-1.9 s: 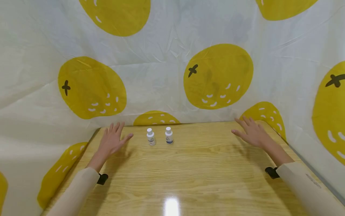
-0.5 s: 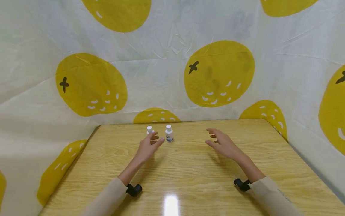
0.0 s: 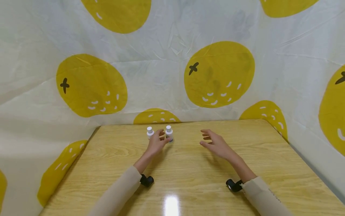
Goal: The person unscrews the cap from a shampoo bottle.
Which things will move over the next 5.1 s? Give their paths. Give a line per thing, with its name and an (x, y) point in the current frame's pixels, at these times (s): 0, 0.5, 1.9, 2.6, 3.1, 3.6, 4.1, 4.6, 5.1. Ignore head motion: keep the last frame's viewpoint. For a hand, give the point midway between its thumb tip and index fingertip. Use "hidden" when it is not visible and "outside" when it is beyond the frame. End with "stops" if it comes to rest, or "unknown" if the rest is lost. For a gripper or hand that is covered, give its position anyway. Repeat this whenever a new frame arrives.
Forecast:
small white shampoo bottle with cap: (169, 134) (170, 134) (180, 155) (182, 158) stops
left hand: (170, 134) (175, 133) (188, 155) (191, 160) (190, 160) stops
right hand: (204, 137) (203, 137) (193, 145) (189, 154) stops

